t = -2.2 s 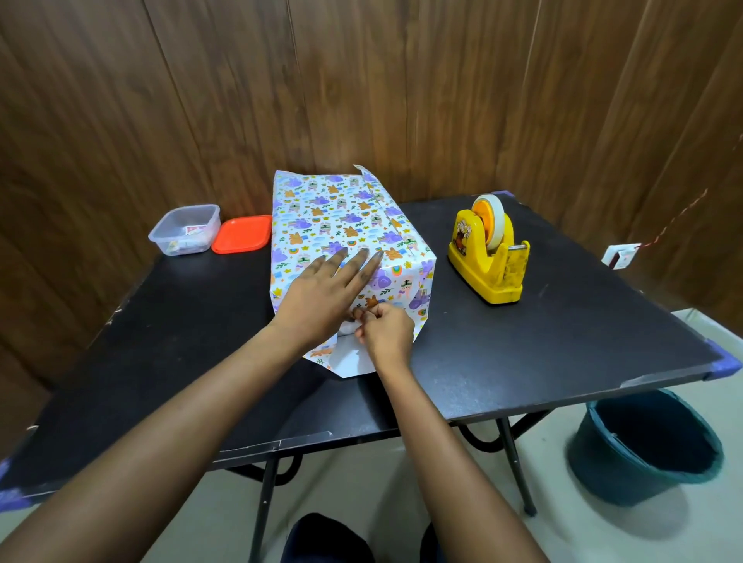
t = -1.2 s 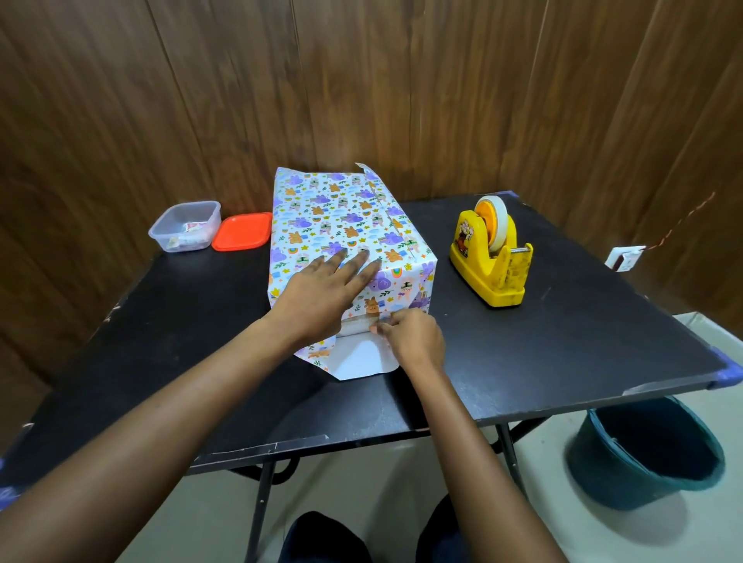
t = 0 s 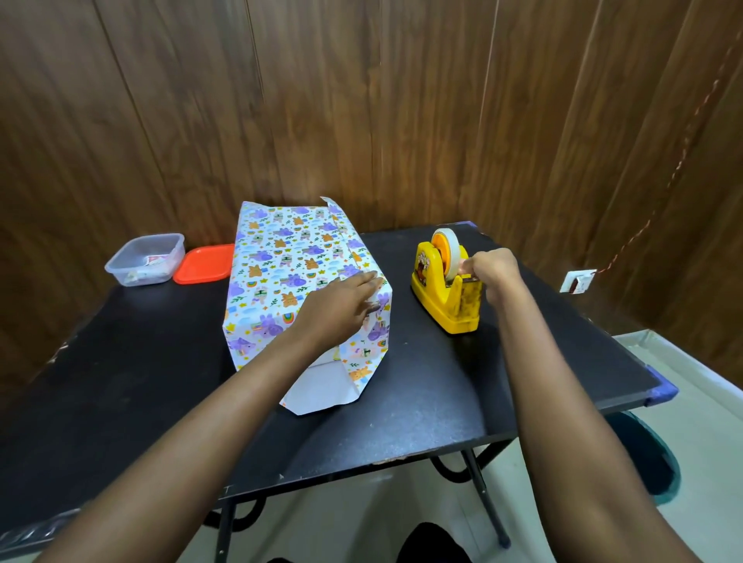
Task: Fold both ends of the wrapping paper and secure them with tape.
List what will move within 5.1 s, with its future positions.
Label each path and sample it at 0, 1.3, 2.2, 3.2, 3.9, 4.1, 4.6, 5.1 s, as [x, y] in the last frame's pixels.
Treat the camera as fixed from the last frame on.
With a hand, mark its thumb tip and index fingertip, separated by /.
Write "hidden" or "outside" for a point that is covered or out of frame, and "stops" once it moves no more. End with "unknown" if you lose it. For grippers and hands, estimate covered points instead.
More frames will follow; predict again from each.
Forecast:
left hand: [376, 296]/[384, 265] [370, 324]/[372, 274] [370, 317]/[377, 274] [366, 311]/[382, 270] [392, 282]/[403, 258] [384, 285]/[394, 261] [325, 287]/[333, 268] [298, 295]/[307, 275]
right hand: [456, 268]/[468, 266] [463, 307]/[460, 313] [373, 336]/[371, 342] [384, 344]/[395, 346] [474, 272]/[471, 273] [471, 286]/[470, 307] [469, 285]/[461, 303] [471, 284]/[463, 303]

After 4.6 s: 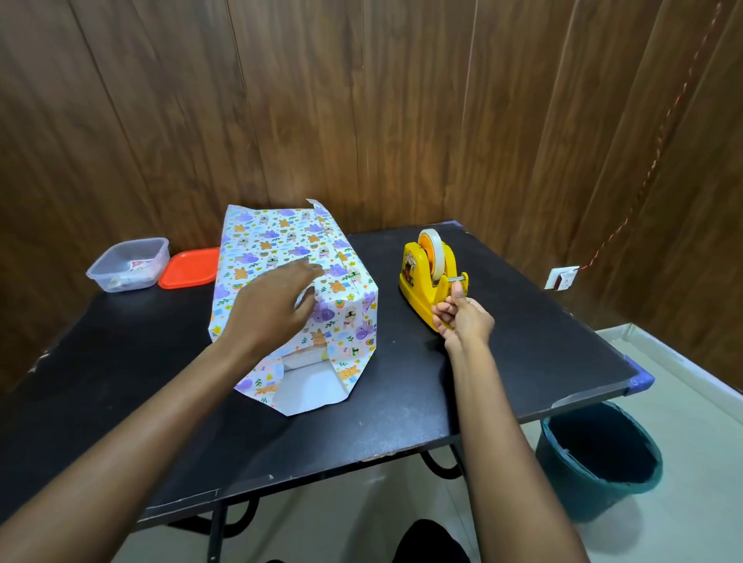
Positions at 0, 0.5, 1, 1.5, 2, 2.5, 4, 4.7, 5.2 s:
box wrapped in patterned gift paper: [291, 289] [291, 289] [291, 289] [291, 289] [291, 289] [291, 289] [294, 275] [307, 288] [305, 296]
left hand: [311, 288]/[320, 269] [285, 296]/[294, 276] [281, 315]/[286, 283] [260, 334]/[263, 286] [251, 339]/[264, 290] [252, 354]/[261, 302] [281, 323]/[289, 316] [240, 333]/[253, 345] [237, 320]/[247, 357]
right hand: [454, 283]/[447, 300] [456, 282]/[448, 300] [451, 290]/[442, 300] [296, 347]/[297, 359] [260, 353]/[258, 368] [261, 355]/[278, 370] [287, 221]/[275, 208] [295, 286]/[287, 293] [383, 299]/[380, 328]

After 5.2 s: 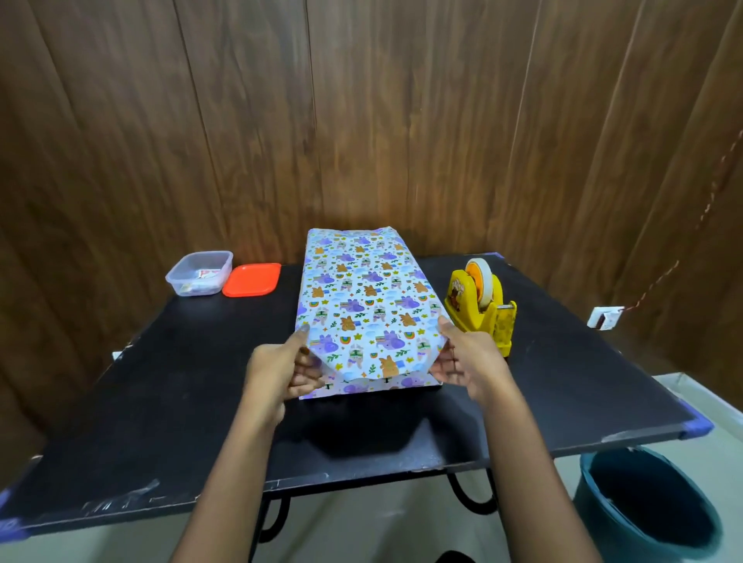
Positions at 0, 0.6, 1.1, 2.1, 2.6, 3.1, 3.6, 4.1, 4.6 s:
box wrapped in patterned gift paper: [366, 310] [367, 304] [367, 304] [366, 294] stops
left hand: [306, 327]/[313, 361] [329, 355]/[325, 357] [329, 360]/[328, 375] [359, 356]/[388, 316] [344, 357]/[393, 326] [344, 357]/[395, 325] [347, 359]/[396, 324] [349, 358]/[401, 312] [361, 357]/[374, 306]
right hand: [437, 319]/[433, 345] [427, 342]/[426, 348] [416, 355]/[423, 377] [413, 346]/[431, 364] [467, 289]/[475, 304] [494, 296]/[496, 295] [502, 302]/[498, 321] [504, 304]/[496, 318] [436, 338]/[431, 338]

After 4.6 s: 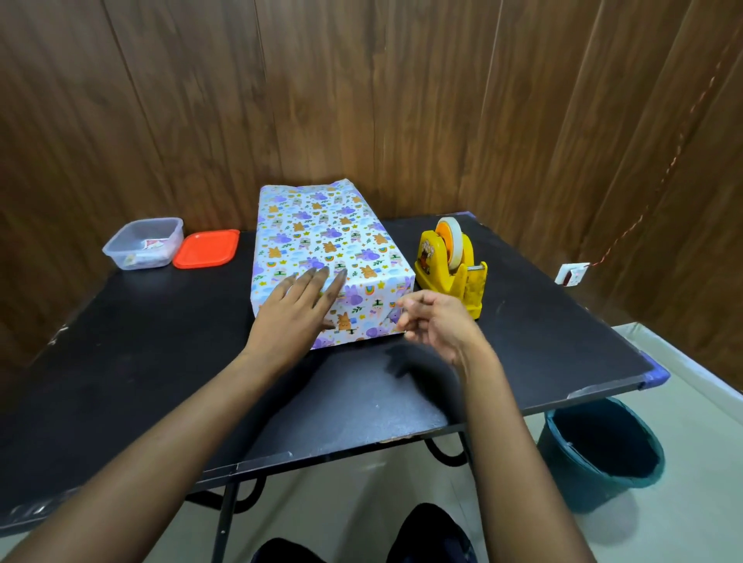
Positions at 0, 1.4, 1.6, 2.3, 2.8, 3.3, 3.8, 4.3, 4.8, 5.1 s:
left hand: [327, 328]/[337, 273] [334, 316]/[334, 274] [331, 315]/[334, 274] [330, 310]/[330, 278] [386, 287]/[373, 270] [399, 296]/[389, 256] [380, 304]/[380, 268] [371, 321]/[375, 275] stops
right hand: [405, 304]/[399, 304] [344, 330]/[349, 329] [343, 327]/[348, 331] [355, 341]/[369, 338] [476, 244]/[487, 253] [453, 258]/[475, 257] [474, 272]/[477, 290] [470, 277]/[464, 295] [394, 321]/[395, 332] [387, 307]/[394, 312]

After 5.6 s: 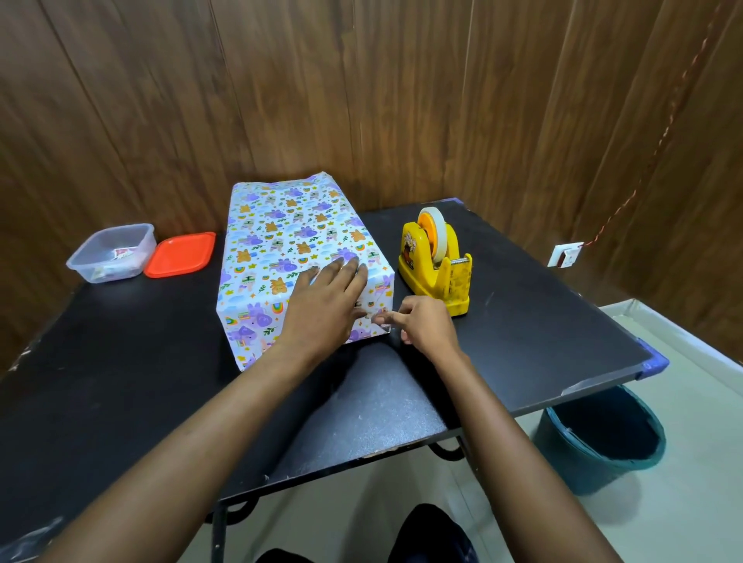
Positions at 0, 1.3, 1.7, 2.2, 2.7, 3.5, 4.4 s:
box wrapped in patterned gift paper: [301, 262] [301, 262] [301, 262] [301, 262] [301, 262] [301, 262] [259, 119]
left hand: [349, 331]/[349, 283] [264, 325]/[260, 287] [265, 324]/[258, 287] [252, 326]/[257, 288] [260, 324]/[259, 289] [231, 282]/[239, 262] [217, 240]/[194, 198]
right hand: [372, 315]/[400, 327] [454, 259]/[454, 283] [446, 282]/[441, 289] [265, 340]/[261, 349] [266, 332]/[254, 342] [293, 280]/[305, 301] [358, 207]/[353, 179]

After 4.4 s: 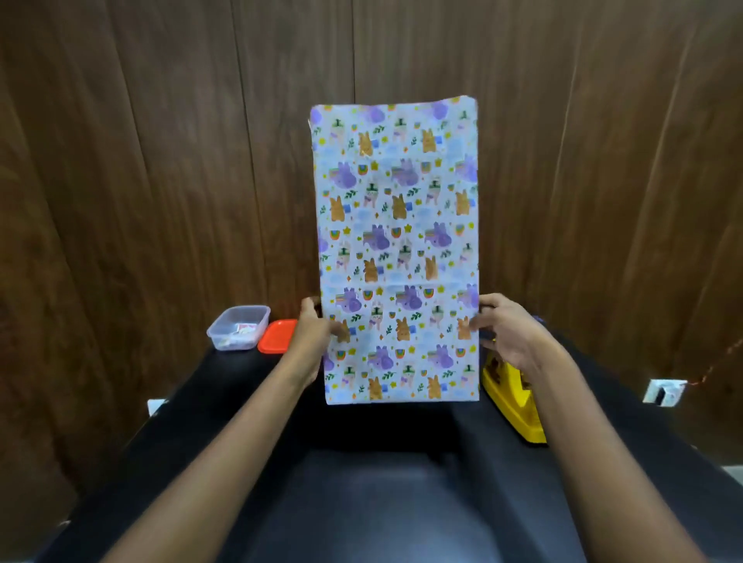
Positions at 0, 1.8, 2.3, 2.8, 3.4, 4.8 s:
box wrapped in patterned gift paper: [397, 253] [386, 374] [401, 361] stops
left hand: [344, 336]/[333, 301] [337, 391]/[351, 399] [356, 304]/[374, 305] [380, 332]/[399, 302] [400, 359]/[390, 306] [376, 424]/[378, 357]
right hand: [462, 325]/[459, 301] [425, 297]/[417, 315] [425, 316]/[424, 311] [415, 337]/[401, 305] [418, 358]/[404, 299] [423, 352]/[405, 305]

